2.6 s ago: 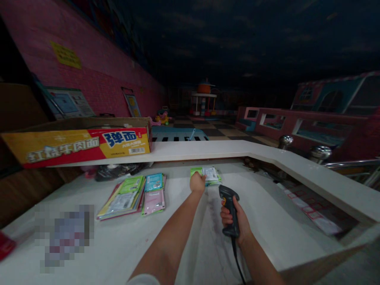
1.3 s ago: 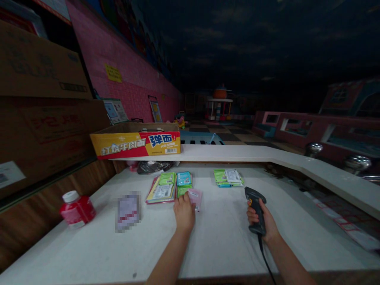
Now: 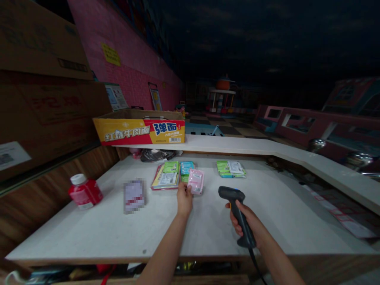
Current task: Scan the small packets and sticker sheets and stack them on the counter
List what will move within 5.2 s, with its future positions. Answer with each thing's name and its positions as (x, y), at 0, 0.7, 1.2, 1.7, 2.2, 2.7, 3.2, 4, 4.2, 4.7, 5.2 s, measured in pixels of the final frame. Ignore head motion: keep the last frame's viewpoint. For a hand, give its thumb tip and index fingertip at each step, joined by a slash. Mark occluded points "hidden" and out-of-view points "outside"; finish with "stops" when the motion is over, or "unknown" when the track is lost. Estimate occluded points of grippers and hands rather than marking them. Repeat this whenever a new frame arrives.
black barcode scanner: (236, 209) (250, 198) (259, 194) (257, 193) (258, 193) (258, 194) (259, 196) (259, 197) (257, 196) (234, 202) (242, 198)
pink packet: (195, 181) (196, 182) (207, 178) (221, 164) stops
white packet: (167, 179) (167, 179) (167, 179) (167, 179) (167, 179) (167, 179) (167, 179) (170, 181) (185, 183) (199, 183) (200, 185)
left hand: (190, 185)/(189, 187) (192, 184)/(190, 187) (206, 179)/(201, 181) (217, 164)/(217, 163) (218, 168)/(218, 168) (194, 155)/(186, 142) (163, 174)/(157, 173) (171, 180)/(163, 181) (186, 185)/(182, 183) (194, 184)/(195, 183) (195, 183)/(194, 183)
right hand: (235, 200)/(227, 207) (248, 189)/(242, 196) (260, 186)/(255, 189) (259, 184)/(253, 190) (259, 184)/(252, 189) (258, 188)/(253, 191) (259, 190)/(255, 192) (259, 190)/(255, 193) (255, 188)/(250, 192) (229, 203)/(231, 207) (240, 191)/(236, 197)

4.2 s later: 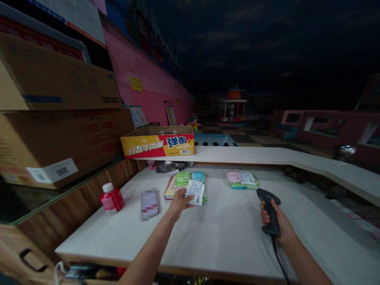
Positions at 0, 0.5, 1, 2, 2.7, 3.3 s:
black barcode scanner: (270, 209) (244, 214) (253, 210) (274, 205) stops
white packet: (195, 192) (209, 193) (209, 195) (247, 171) stops
left hand: (195, 195)/(192, 193) (204, 194)/(205, 193) (205, 193)/(204, 193) (242, 176)/(240, 176) (206, 181)/(202, 176) (203, 180)/(199, 176)
right hand: (267, 200)/(263, 205) (237, 215)/(240, 219) (249, 203)/(247, 209) (275, 198)/(270, 202) stops

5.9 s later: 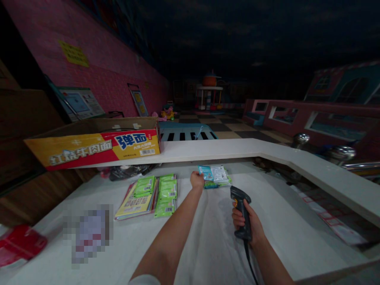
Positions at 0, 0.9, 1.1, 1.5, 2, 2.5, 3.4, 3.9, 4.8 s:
black barcode scanner: (242, 208) (241, 209) (242, 209) (242, 211) (217, 228) (212, 234) (244, 210) stops
green packet: (168, 188) (165, 185) (165, 184) (170, 187) (170, 199) (171, 199) (201, 181) (219, 171) (220, 173)
right hand: (242, 200)/(237, 205) (242, 200)/(237, 205) (242, 201)/(237, 206) (243, 203)/(237, 207) (210, 222)/(209, 226) (203, 230)/(205, 235) (244, 202)/(240, 206) (243, 199)/(240, 207) (244, 203)/(240, 206)

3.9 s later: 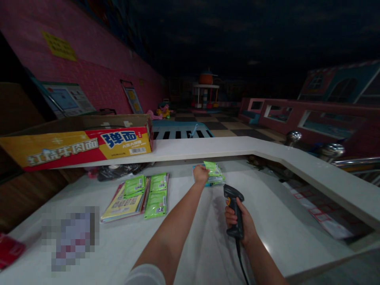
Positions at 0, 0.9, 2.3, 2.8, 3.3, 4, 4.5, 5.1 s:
black barcode scanner: (234, 207) (236, 209) (235, 213) (200, 239) (203, 239) (231, 209) (229, 207) (230, 210)
green packet: (156, 204) (156, 204) (162, 209) (154, 207) (156, 205) (181, 189) (197, 171) (199, 175)
left hand: (209, 171)/(208, 169) (203, 187)/(203, 180) (164, 210)/(158, 197) (154, 209)/(156, 206) (155, 207)/(155, 205) (176, 188)/(175, 191) (191, 174)/(192, 173) (175, 184)/(170, 177)
right hand: (235, 198)/(232, 206) (236, 202)/(232, 205) (236, 207)/(231, 209) (193, 234)/(193, 236) (196, 233)/(196, 237) (231, 201)/(226, 206) stops

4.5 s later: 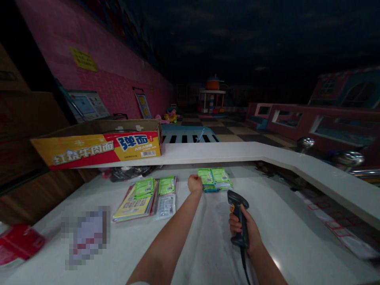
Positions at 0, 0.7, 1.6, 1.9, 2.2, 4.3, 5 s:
black barcode scanner: (238, 214) (240, 217) (238, 218) (233, 220) (218, 248) (240, 212) (241, 215)
green packet: (167, 186) (165, 188) (177, 196) (183, 220) (185, 220) (220, 172) (219, 175)
left hand: (199, 178)/(200, 178) (183, 188)/(179, 181) (170, 198)/(171, 198) (170, 207)/(170, 205) (182, 215)/(178, 209) (216, 172)/(215, 171) (199, 196)/(201, 195)
right hand: (240, 206)/(234, 212) (239, 209)/(235, 213) (238, 212)/(232, 214) (229, 212)/(224, 217) (211, 236)/(211, 242) (241, 204)/(237, 211) (241, 208)/(237, 211)

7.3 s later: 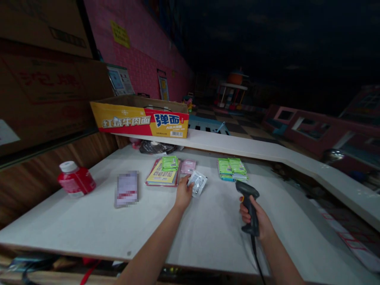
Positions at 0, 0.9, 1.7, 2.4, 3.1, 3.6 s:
white packet: (197, 183) hidden (225, 165) stops
right hand: (249, 197)/(241, 201) (254, 193)/(248, 195) (254, 194)/(250, 197) (255, 197)/(251, 198) (255, 198)/(252, 199) (256, 202)/(252, 201)

